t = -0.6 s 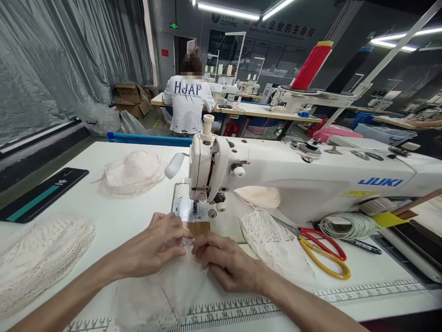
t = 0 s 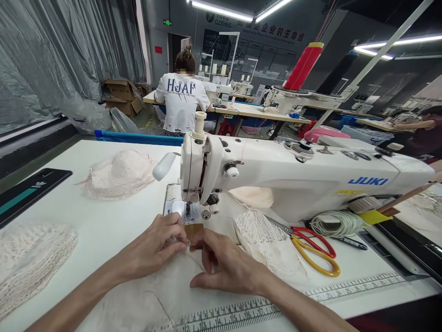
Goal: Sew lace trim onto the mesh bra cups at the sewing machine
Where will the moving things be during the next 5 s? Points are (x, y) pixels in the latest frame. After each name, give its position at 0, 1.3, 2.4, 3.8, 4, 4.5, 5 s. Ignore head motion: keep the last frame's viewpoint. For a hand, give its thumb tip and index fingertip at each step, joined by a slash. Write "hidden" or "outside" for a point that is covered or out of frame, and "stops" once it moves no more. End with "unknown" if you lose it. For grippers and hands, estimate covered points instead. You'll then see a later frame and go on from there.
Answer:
mesh bra cup with white lace trim: (148, 297) (175, 281) (181, 270) (163, 206) (162, 205) (161, 199) (155, 226)
left hand: (184, 242)/(185, 249) (186, 236)/(186, 236) (169, 240)/(188, 239) (183, 229)/(190, 230) (185, 231)/(190, 231) (185, 222)/(193, 220) (168, 268)/(176, 263)
right hand: (194, 284)/(194, 249) (212, 250)/(205, 253) (200, 256)/(199, 247) (186, 253)/(190, 223) (187, 254)/(190, 224) (187, 249)/(192, 223) (166, 287)/(171, 250)

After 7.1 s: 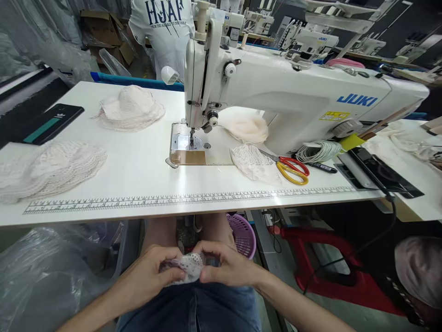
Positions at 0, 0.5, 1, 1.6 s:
mesh bra cup with white lace trim: (186, 268) (187, 259) (188, 254) (157, 218)
left hand: (184, 268)/(178, 279) (192, 259)/(190, 261) (190, 248)/(188, 256) (176, 180)/(169, 194)
right hand: (196, 273)/(193, 266) (191, 257)/(201, 258) (189, 249)/(196, 250) (178, 191)/(194, 201)

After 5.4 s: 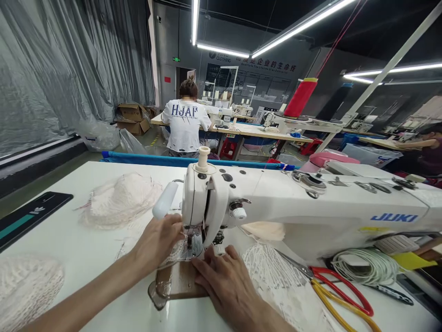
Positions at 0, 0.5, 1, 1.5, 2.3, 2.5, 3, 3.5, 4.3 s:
mesh bra cup with white lace trim: (169, 247) outside hidden hidden hidden hidden outside (188, 310) (200, 262)
left hand: (183, 231)/(183, 239) outside unknown
right hand: (197, 272)/(194, 262) outside unknown

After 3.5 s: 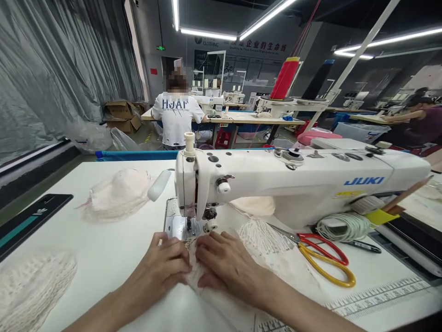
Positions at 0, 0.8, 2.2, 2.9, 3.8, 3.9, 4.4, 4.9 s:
mesh bra cup with white lace trim: (192, 277) (200, 240) (189, 227) outside hidden hidden outside outside
left hand: (187, 262)/(190, 275) (184, 236)/(192, 232) (178, 230)/(186, 231) outside unknown
right hand: (194, 283)/(201, 261) (207, 227)/(207, 233) (190, 268)/(193, 241) outside outside (242, 298)/(246, 298) unknown

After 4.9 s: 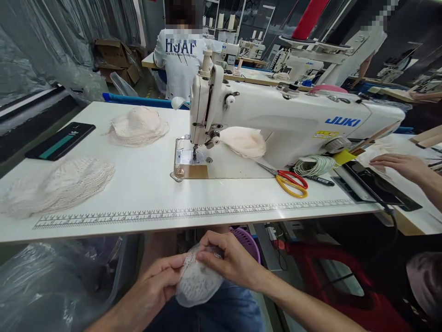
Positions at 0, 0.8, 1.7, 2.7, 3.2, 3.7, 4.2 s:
mesh bra cup with white lace trim: (197, 277) (183, 297) (175, 297) (181, 305) (178, 296) (177, 300) (174, 297)
left hand: (189, 273)/(202, 257) (182, 289)/(185, 303) (176, 294)/(172, 306) (175, 320)/(168, 324) (166, 310)/(138, 324) (164, 314)/(132, 328) (169, 320)/outside
right hand: (198, 256)/(203, 258) (202, 318)/(194, 272) (197, 305)/(193, 286) (187, 312)/(187, 303) (223, 318)/(196, 279) (205, 287)/(194, 289) (196, 272)/(190, 281)

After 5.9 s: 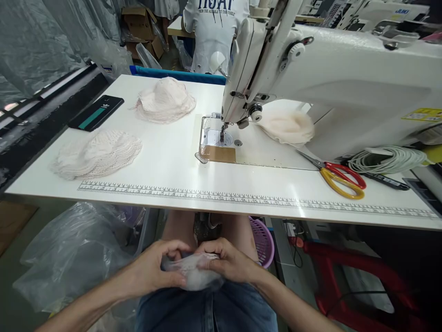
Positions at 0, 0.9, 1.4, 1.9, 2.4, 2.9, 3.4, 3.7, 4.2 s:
mesh bra cup with white lace trim: (193, 271) (200, 278) (196, 285) (198, 279) (196, 282) (194, 279) (194, 278) (198, 282) (195, 284)
left hand: (186, 279)/(186, 256) (185, 290)/(186, 303) (178, 302)/(184, 316) (190, 292)/(195, 296) (186, 297)/(188, 311) (192, 298)/(184, 304) (190, 295)/(181, 303) (194, 292)/(178, 299) (191, 293)/(175, 298)
right hand: (197, 265)/(195, 267) (211, 274)/(204, 270) (208, 263)/(204, 275) (207, 282)/(198, 276) (203, 292)/(200, 283) (196, 294)/(195, 279) (205, 294)/(201, 284) (203, 299)/(201, 286) (199, 303)/(205, 285)

